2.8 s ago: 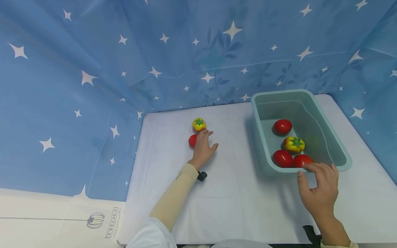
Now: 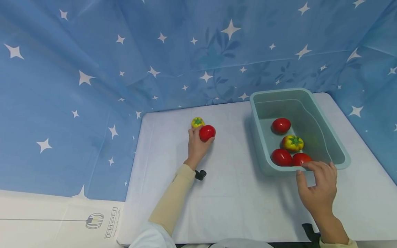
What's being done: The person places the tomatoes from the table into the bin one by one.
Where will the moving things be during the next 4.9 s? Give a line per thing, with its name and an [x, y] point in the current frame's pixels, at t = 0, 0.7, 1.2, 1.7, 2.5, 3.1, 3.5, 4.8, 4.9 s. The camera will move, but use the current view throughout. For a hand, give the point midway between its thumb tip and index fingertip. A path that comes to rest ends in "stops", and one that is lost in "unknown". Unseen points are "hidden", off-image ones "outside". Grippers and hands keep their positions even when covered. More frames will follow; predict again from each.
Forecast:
red tomato: [207, 133] [220, 122] [235, 115] [253, 116] [270, 119] [278, 123] [282, 129] [263, 122] [263, 122]
left hand: [211, 132] [224, 121] [240, 114] [257, 116] [275, 118] [282, 123] [284, 124] [231, 117] [227, 116]

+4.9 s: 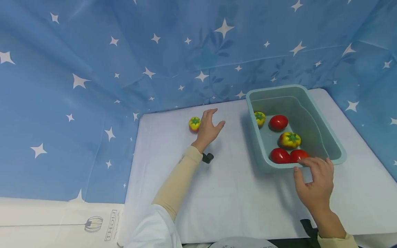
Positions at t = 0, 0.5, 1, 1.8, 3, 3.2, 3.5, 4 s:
yellow tomato with green stem: [195, 125] [196, 125] [197, 125] [199, 124] [210, 115] [217, 112] [232, 109] [254, 112]
left hand: [224, 115] [207, 115] [203, 124] [204, 123] [215, 112] [222, 109] [238, 106] [260, 110]

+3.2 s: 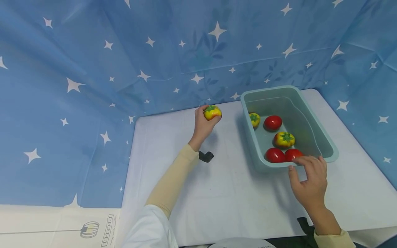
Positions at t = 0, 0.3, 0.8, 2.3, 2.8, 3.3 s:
yellow tomato with green stem: [212, 113] [226, 110] [248, 112] [275, 128] [268, 131] [261, 134]
left hand: [217, 110] [232, 107] [254, 110] [283, 127] [284, 128] [246, 124]

